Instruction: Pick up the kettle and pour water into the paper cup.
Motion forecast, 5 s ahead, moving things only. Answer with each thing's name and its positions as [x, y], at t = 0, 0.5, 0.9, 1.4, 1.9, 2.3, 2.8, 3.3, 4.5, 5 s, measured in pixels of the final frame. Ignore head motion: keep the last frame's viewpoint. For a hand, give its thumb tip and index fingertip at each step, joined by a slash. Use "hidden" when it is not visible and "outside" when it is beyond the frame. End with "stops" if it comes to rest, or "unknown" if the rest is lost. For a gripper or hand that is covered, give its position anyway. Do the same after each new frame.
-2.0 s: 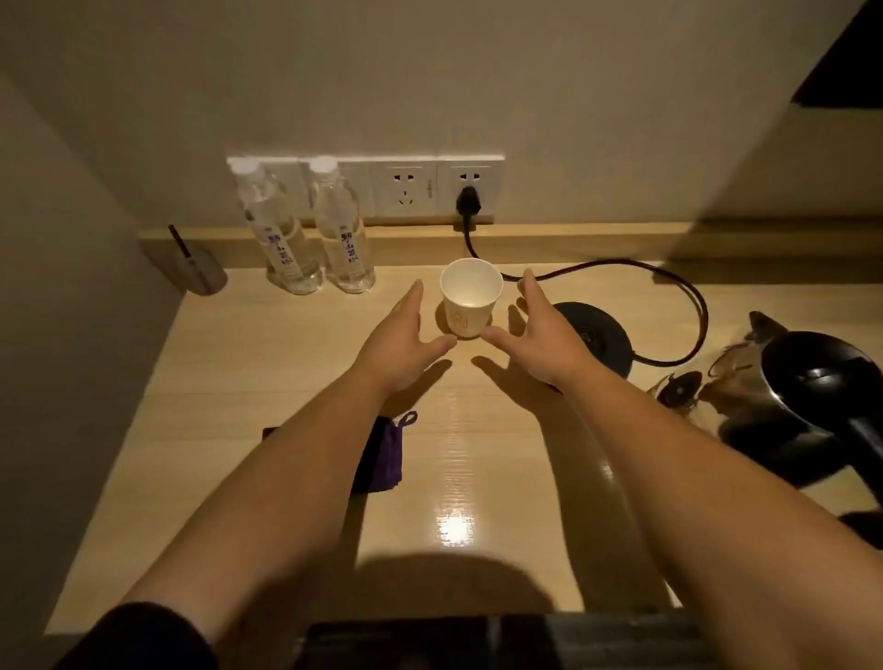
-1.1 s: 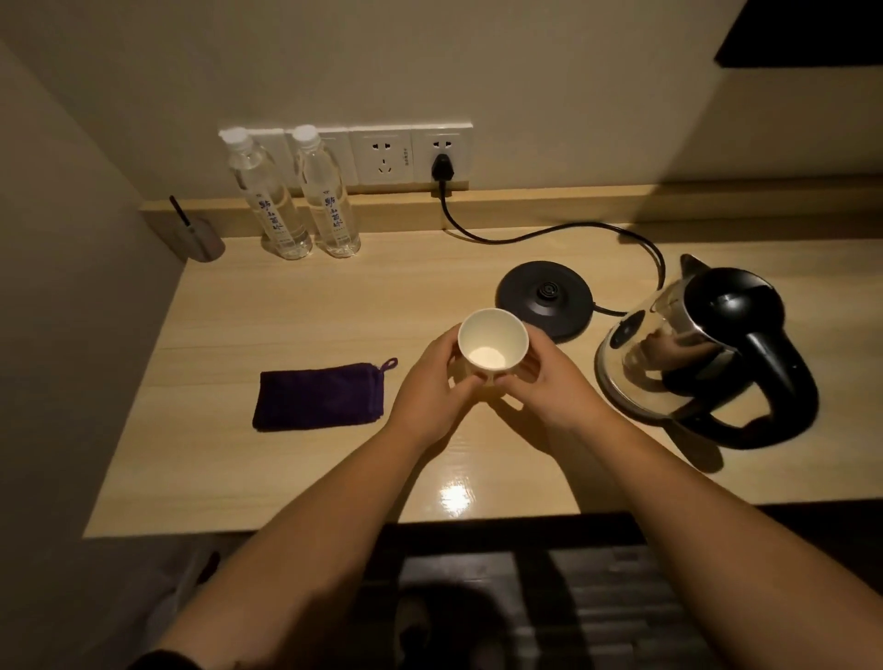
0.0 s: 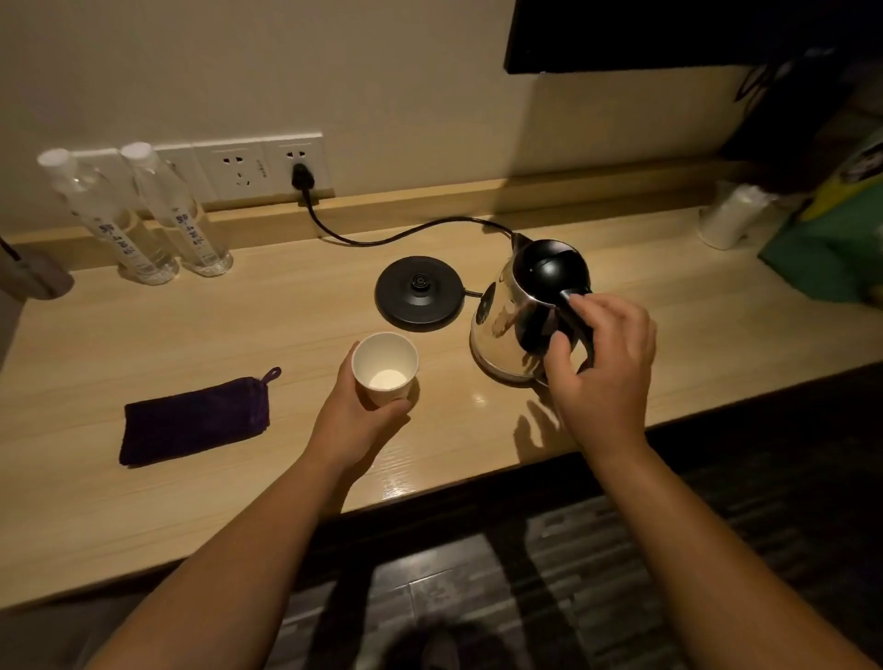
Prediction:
steel kettle with black handle: [531, 315] [541, 323] [507, 356] [503, 359] [506, 350] [514, 347] [510, 343] [512, 342] [517, 334] [526, 353]
right hand: [558, 334]/[574, 294] [577, 336]/[594, 322] [545, 342]/[557, 310] [464, 327]/[481, 296] [424, 316]/[448, 287] [429, 310]/[451, 285] [422, 307]/[447, 284] [414, 306]/[441, 281] [415, 298]/[441, 272] [570, 339]/[576, 318]

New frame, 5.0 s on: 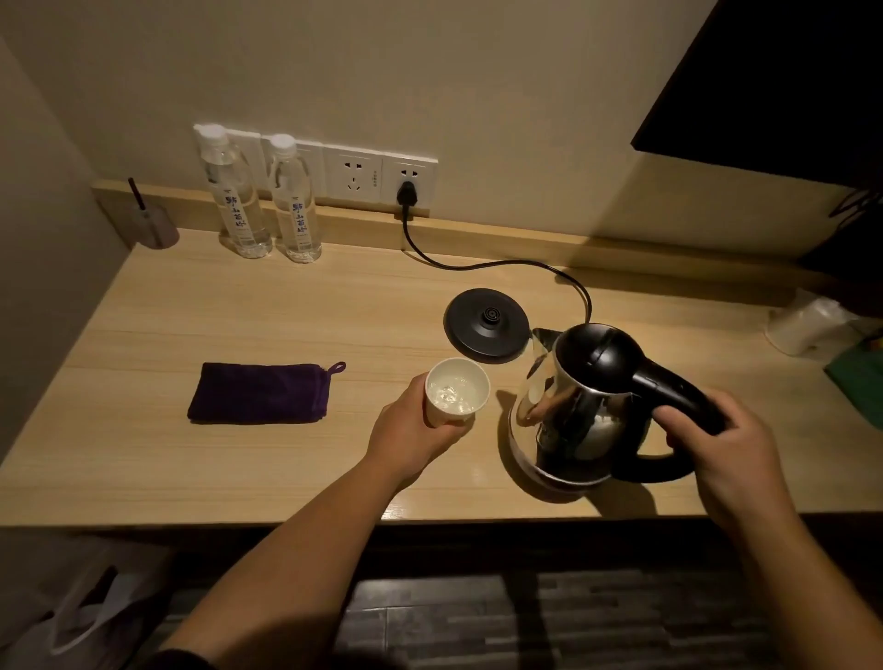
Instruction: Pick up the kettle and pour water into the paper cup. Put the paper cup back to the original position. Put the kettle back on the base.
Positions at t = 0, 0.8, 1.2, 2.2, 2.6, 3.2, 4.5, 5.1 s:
white paper cup: [457, 392] [456, 391] [455, 392] [392, 293] [378, 251] stops
steel kettle with black handle: [589, 410] [623, 390] [619, 394] [619, 394] [619, 394] [619, 394] [603, 387] [557, 321]
left hand: [473, 422]/[441, 373] [472, 420]/[442, 373] [469, 425]/[442, 372] [392, 314]/[378, 274] [377, 273]/[363, 237] [382, 282]/[361, 250] [429, 417]/[414, 380] [429, 417]/[416, 377]
right hand: [654, 410]/[664, 391] [678, 413]/[699, 399] [554, 514]/[576, 486] [389, 321]/[401, 273] [376, 273]/[385, 229] [406, 280]/[412, 238] [669, 420]/[684, 411] [620, 331]/[632, 327]

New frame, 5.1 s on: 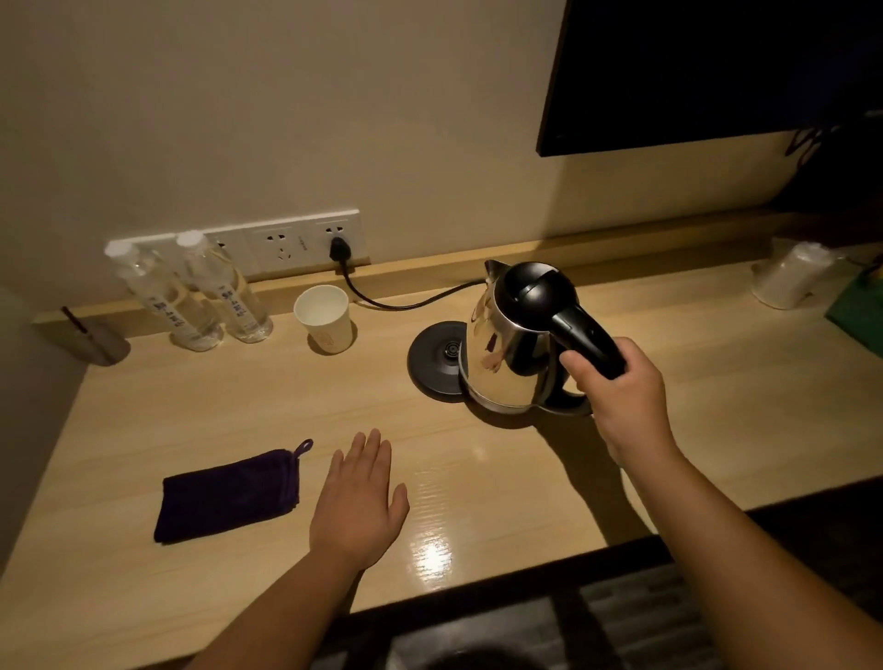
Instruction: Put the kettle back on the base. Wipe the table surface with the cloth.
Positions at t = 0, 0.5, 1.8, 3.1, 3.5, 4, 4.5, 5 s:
steel kettle with black handle: [521, 338] [464, 320] [459, 323] [439, 345] stops
purple cloth: [228, 495] [228, 495] [228, 495] [228, 495] [217, 495] [226, 494] [222, 591] [59, 380]
left hand: [402, 481]/[385, 437] [400, 489]/[383, 450] [399, 488]/[382, 449] [176, 553]/[120, 515] outside [10, 590]/outside outside [4, 603]/[9, 610]
right hand: [566, 355]/[579, 346] [495, 320]/[509, 314] [490, 331]/[505, 318] [261, 533]/[276, 467] [157, 553]/[183, 487] [157, 551]/[181, 478] [185, 612]/[152, 603] [55, 397]/[43, 379]

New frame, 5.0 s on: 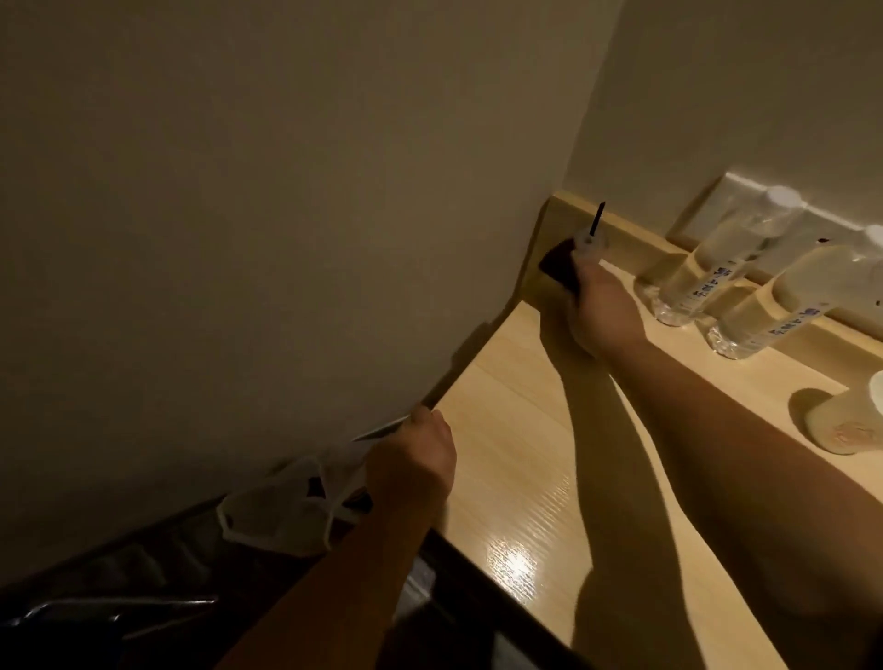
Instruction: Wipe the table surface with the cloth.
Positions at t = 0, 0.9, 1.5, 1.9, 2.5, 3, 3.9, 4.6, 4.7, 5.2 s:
purple cloth: [561, 267] [529, 571] [738, 411] [635, 344] [635, 652] [766, 637] [724, 597] outside outside [815, 492]
left hand: [431, 420]/[424, 423] [429, 410]/[419, 418] [429, 413]/[419, 426] [428, 406]/[414, 420] [433, 414]/[420, 421] [432, 417]/[420, 430] [439, 407]/[419, 421] [487, 442]/[462, 397] [489, 441]/[465, 397] [482, 437]/[463, 397]
right hand: [565, 286]/[562, 261] [475, 611]/[476, 546] [778, 374]/[738, 367] [598, 356]/[604, 318] outside/[583, 613] [853, 619]/[786, 581] [683, 620]/[677, 553] outside outside [778, 501]/[780, 451]

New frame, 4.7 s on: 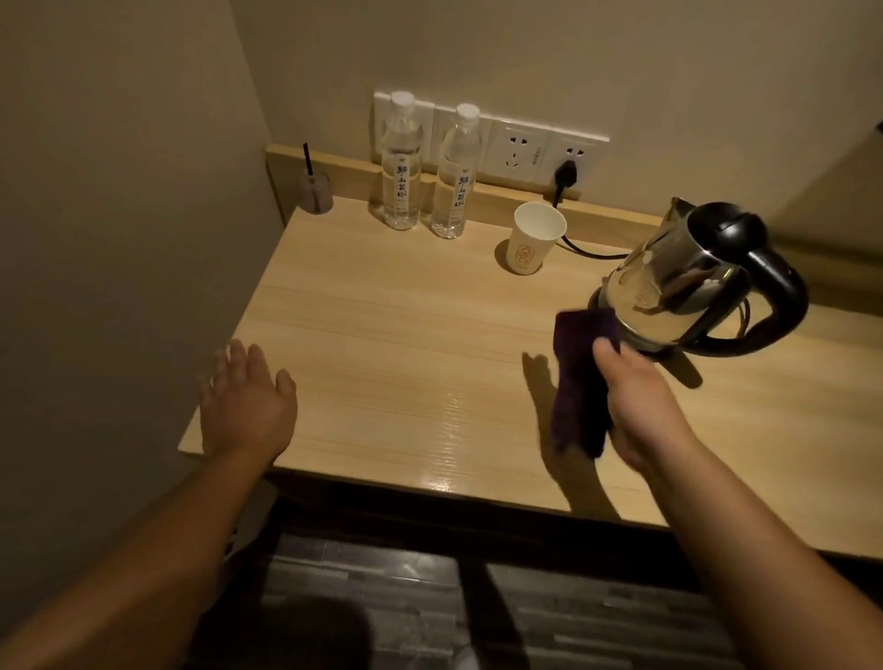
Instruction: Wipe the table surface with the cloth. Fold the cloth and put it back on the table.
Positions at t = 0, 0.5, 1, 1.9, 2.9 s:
purple cloth: [584, 380] [523, 302] [576, 482] outside [390, 325]
left hand: [280, 371]/[248, 347] [275, 372]/[247, 349] [275, 372]/[247, 350] outside/[458, 606] [328, 362]/[346, 339]
right hand: [594, 336]/[568, 342] [499, 318]/[493, 286] [544, 512]/[536, 463] outside [428, 338]/[426, 330]

